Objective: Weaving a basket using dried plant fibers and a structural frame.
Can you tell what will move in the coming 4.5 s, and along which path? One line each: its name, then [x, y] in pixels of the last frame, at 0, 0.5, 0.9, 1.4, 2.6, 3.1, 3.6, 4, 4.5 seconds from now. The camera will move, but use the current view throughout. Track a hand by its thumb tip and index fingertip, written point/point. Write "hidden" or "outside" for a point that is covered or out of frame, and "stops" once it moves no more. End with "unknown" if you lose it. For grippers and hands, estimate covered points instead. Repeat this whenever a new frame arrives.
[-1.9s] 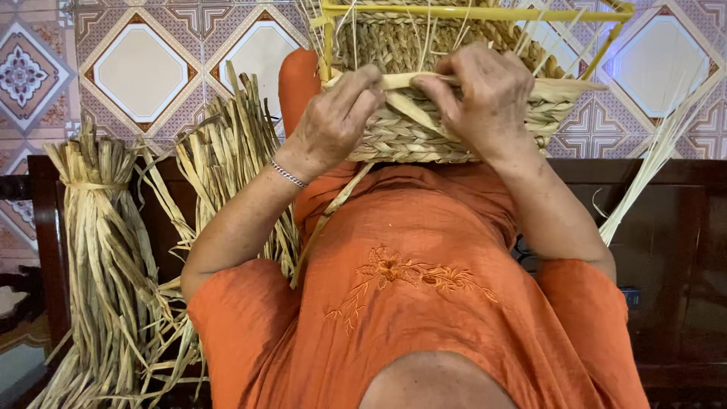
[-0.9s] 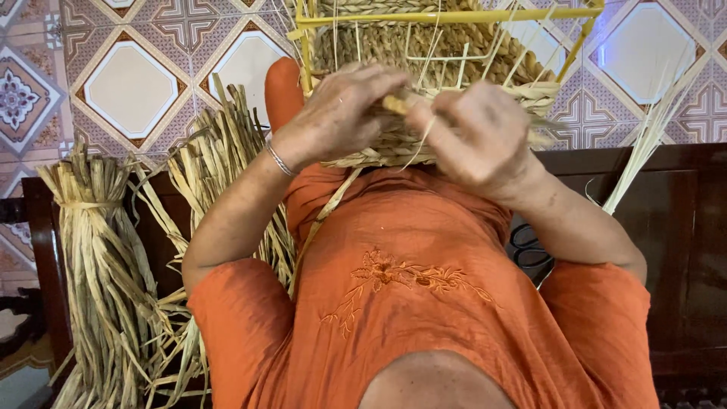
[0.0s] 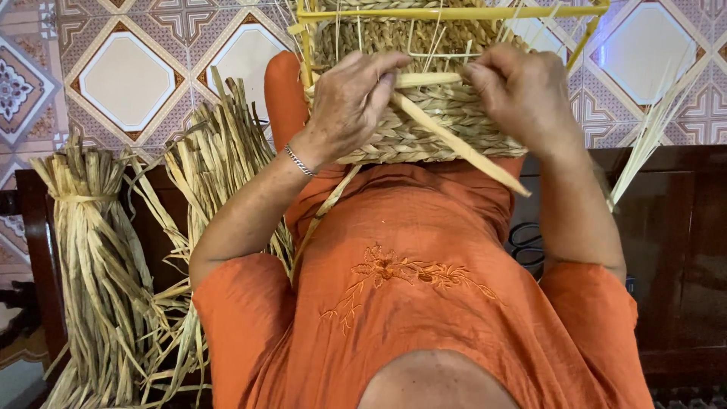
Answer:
long pale dried fiber strand: [321, 211] [321, 211] [314, 214] [307, 194] [517, 103] [544, 111] [549, 115] [554, 119] [544, 127]
left hand: [391, 76]/[401, 63] [386, 69]/[383, 65] [360, 170]/[343, 170] [311, 190]/[315, 189] [385, 85]/[383, 79] [388, 97]/[382, 95] [391, 97]/[386, 93] [392, 102]/[393, 97] [392, 83]/[392, 82]
right hand: [467, 67]/[476, 75] [423, 94]/[454, 93] [441, 85]/[468, 88] [465, 75]/[479, 77] [636, 89]/[638, 87] [653, 45]/[647, 33] [713, 62]/[708, 64] [425, 85]/[438, 89] [404, 87]/[430, 92]

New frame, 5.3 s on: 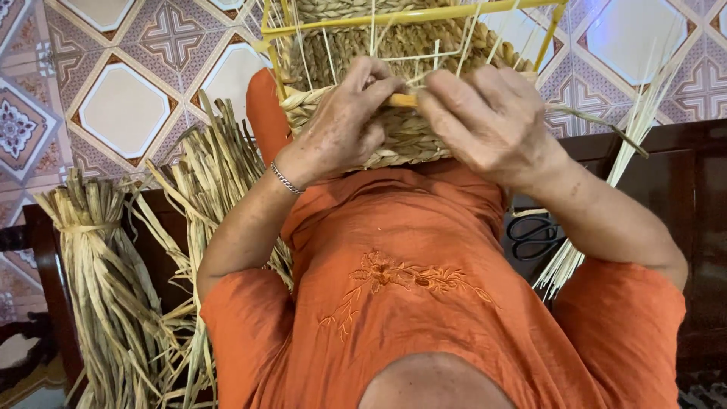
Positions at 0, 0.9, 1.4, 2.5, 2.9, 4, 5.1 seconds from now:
long pale dried fiber strand: hidden [436, 116] [439, 111] [530, 144] [499, 156] [378, 100] [383, 45]
left hand: [378, 116]/[401, 87] [388, 92]/[381, 86] [395, 93]/[386, 89] [391, 70]/[387, 62] [387, 96]/[385, 82] [380, 52]/[400, 33] unknown
right hand: [421, 89]/[432, 81] [422, 92]/[449, 84] [431, 81]/[454, 79] [556, 164]/[558, 148] [498, 89]/[505, 87] [408, 123]/[414, 109] [409, 141]/[410, 121]

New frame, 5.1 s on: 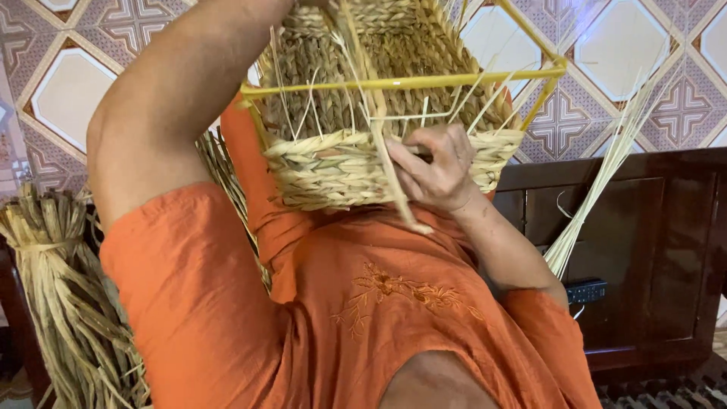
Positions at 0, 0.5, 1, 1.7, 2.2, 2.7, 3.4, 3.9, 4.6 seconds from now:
woven basket with yellow frame: [386, 100] [383, 103] [388, 100] [378, 103] [379, 98] [389, 105] [368, 86] [374, 99] [371, 83]
long pale dried fiber strand: [361, 68] [352, 61] [371, 83] [459, 100] [460, 111] [444, 163] [483, 112] [501, 171] [476, 132]
right hand: [386, 162]/[388, 145] [385, 150]/[387, 133] [384, 148]/[383, 134] [471, 126]/[469, 118] [465, 122]/[464, 115] [436, 174]/[434, 161] [410, 141]/[400, 132] [507, 190]/[535, 182] [452, 152]/[465, 139]

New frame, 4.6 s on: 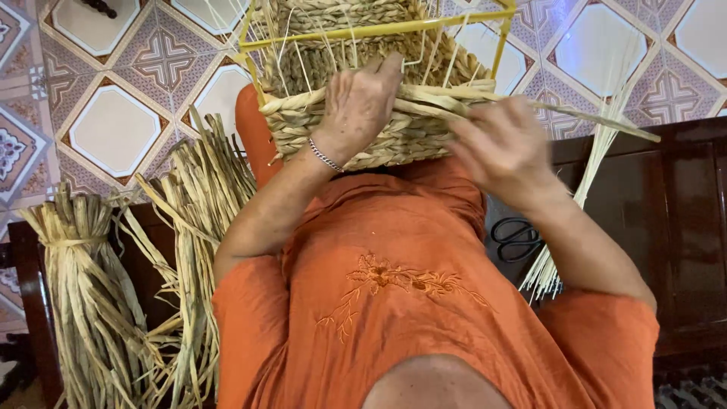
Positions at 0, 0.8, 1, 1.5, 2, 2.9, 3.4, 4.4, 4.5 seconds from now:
woven basket with yellow frame: [375, 74] [374, 73] [377, 74] [378, 86] [373, 100] [363, 96] [344, 102] [385, 87] [385, 87]
long brownish dried fiber strand: hidden hidden hidden hidden hidden [188, 223] [205, 201] [582, 139] [655, 156]
left hand: [392, 71]/[391, 63] [408, 103]/[407, 74] [401, 99]/[394, 97] [405, 75]/[410, 59] [230, 126]/[224, 119] [171, 203]/[155, 208] [207, 207]/[209, 205] [337, 172]/[346, 160] [349, 154]/[357, 144]
right hand: [455, 134]/[466, 119] [438, 79]/[453, 77] [421, 90]/[453, 83] [443, 99]/[464, 96] [425, 118]/[423, 103] [438, 120]/[428, 103] [403, 128]/[397, 114] [688, 84]/[645, 73] [673, 85]/[639, 75]

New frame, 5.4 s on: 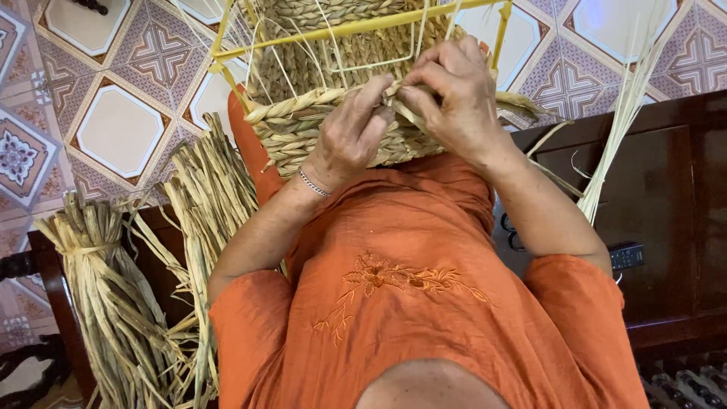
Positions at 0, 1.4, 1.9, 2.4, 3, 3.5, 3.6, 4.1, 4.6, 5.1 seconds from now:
long brownish dried fiber strand: [511, 105] [555, 94] [536, 108] [538, 114] [551, 111] hidden hidden hidden hidden hidden
left hand: [390, 105]/[378, 109] [428, 118]/[416, 99] [413, 107]/[404, 105] [414, 53]/[429, 25] [418, 98]/[457, 52] [438, 91]/[445, 63] [434, 91]/[437, 66] [427, 80]/[426, 86] [438, 62]/[462, 35] [437, 107]/[476, 60]
right hand: [406, 91]/[412, 88] [447, 74]/[461, 64] [440, 80]/[467, 54] [465, 87]/[487, 84] [459, 117]/[462, 95] [461, 78]/[467, 73] [461, 78]/[468, 71] [452, 85]/[479, 84] [486, 112]/[519, 94] [508, 80]/[518, 66]

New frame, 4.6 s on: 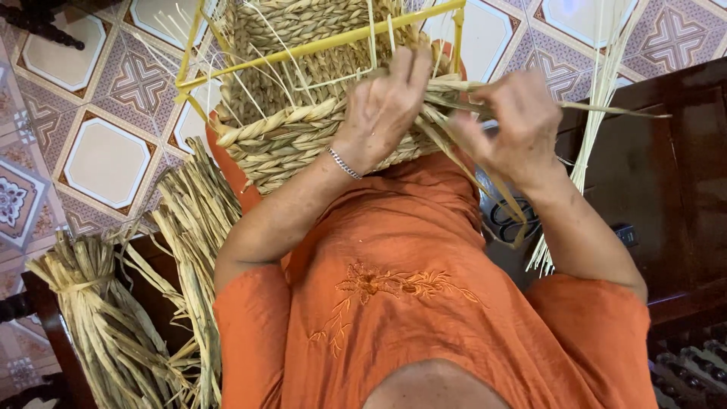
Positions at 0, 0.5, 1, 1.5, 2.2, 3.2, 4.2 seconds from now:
left hand: [401, 67]/[419, 39] [406, 111]/[436, 61] [427, 90]/[420, 70] [423, 75]/[411, 77] [423, 87]/[439, 48] [448, 86]/[433, 77] [445, 79]/[439, 86]
right hand: [450, 111]/[480, 90] [466, 78]/[472, 64] [458, 67]/[462, 41] [448, 70]/[466, 54] [501, 92]/[512, 82] [452, 58]/[461, 40] [493, 46]/[483, 53]

